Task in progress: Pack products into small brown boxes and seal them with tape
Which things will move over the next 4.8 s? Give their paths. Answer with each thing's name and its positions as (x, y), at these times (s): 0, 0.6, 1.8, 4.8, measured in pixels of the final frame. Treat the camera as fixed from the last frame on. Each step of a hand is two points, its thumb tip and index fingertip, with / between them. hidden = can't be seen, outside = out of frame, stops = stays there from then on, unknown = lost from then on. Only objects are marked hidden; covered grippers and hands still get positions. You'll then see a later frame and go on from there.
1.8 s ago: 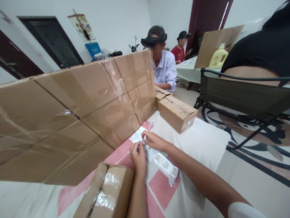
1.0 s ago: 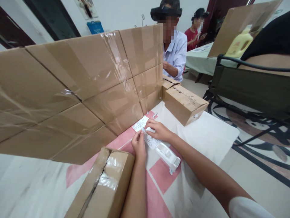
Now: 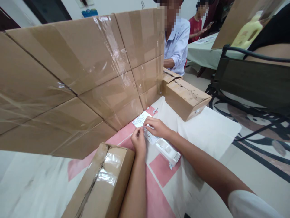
small brown box with torn flaps: (102, 183) (102, 183) (96, 197) hidden
left hand: (142, 128)/(145, 130) (140, 127)/(143, 131) (111, 204)/(108, 173) (85, 189)/(66, 183)
right hand: (146, 127)/(143, 128) (146, 123)/(146, 126) (142, 146)/(136, 127) (206, 110)/(227, 87)

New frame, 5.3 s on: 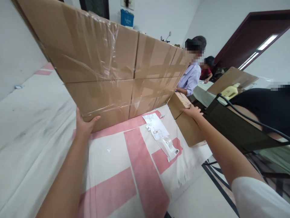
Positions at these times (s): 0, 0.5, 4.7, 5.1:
small brown box with torn flaps: hidden hidden (138, 138) (124, 154)
large taped cardboard divider: (122, 73) (119, 73) (150, 81) (150, 81)
closed small brown box: (191, 126) (192, 120) (195, 116) (195, 116)
left hand: (102, 114)/(84, 103) (98, 114)/(84, 105) (128, 150)/(125, 156) (129, 171)/(124, 168)
right hand: (179, 110)/(190, 105) (179, 106)/(187, 100) (131, 188)/(129, 160) (190, 185)/(176, 138)

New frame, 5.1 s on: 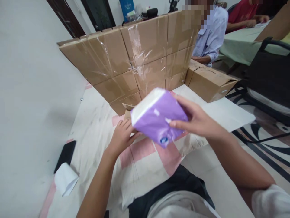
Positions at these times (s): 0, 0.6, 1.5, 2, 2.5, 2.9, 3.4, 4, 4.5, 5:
small brown box with torn flaps: (132, 119) (146, 137) (144, 125) (144, 127) (145, 126) (142, 124) (143, 125) (138, 125) stops
purple tissue pack: (159, 117) (131, 126) (142, 118) (140, 128) (151, 120) (151, 120) hidden hidden hidden hidden
left hand: (140, 131)/(138, 130) (126, 143)/(133, 140) (125, 130)/(117, 135) (122, 132)/(116, 136) unknown
right hand: (166, 126)/(157, 100) (147, 117)/(137, 103) (143, 109)/(136, 108) (140, 124)/(136, 122) (162, 115)/(160, 120) (158, 120)/(159, 102) (160, 115)/(155, 115) (198, 118)/(191, 115) (192, 118)/(189, 123) (188, 120)/(197, 125)

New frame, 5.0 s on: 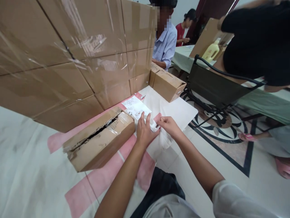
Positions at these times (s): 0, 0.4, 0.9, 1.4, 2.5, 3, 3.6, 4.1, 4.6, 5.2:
left hand: (158, 128)/(150, 114) (159, 128)/(150, 114) (160, 130)/(149, 114) (148, 119)/(149, 115) (151, 120)/(149, 117) (151, 121)/(149, 117) (151, 122)/(149, 117) (151, 122)/(149, 117) (150, 119)/(147, 117) (150, 119)/(147, 117)
right hand: (156, 122)/(165, 126) (160, 130)/(167, 134) (160, 128)/(168, 133) (159, 129)/(167, 134) (157, 129)/(165, 133) (158, 129)/(165, 134) (156, 129)/(164, 135) (156, 130)/(164, 135) (158, 131)/(166, 137) (160, 122)/(165, 125)

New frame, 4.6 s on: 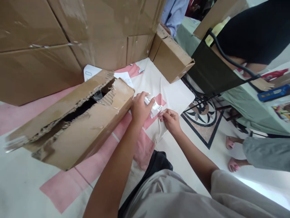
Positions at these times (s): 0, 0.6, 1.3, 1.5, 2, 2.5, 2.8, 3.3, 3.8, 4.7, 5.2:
left hand: (153, 99)/(150, 96) (153, 99)/(149, 96) (153, 98)/(149, 95) (153, 98)/(149, 95) (147, 94)/(147, 96) (153, 100)/(152, 94) (153, 103)/(152, 95) (152, 99)/(151, 97) (152, 95)/(148, 98) stops
right hand: (161, 113)/(168, 120) (169, 103)/(171, 107) (156, 105)/(165, 96) (154, 104)/(163, 95) (157, 104)/(167, 97) (154, 103)/(164, 96) (156, 102)/(164, 98) (156, 103)/(162, 98) (154, 104)/(161, 98) (151, 107)/(159, 98) (152, 107)/(159, 98)

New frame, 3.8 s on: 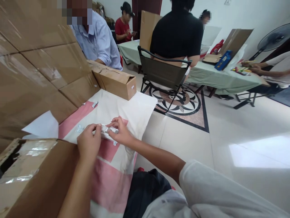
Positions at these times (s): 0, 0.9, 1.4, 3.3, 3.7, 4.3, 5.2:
left hand: (101, 126)/(102, 129) (102, 126)/(100, 129) (103, 126)/(101, 130) (98, 124)/(99, 127) (99, 126)/(96, 125) (101, 126)/(96, 127) (93, 126)/(95, 129)

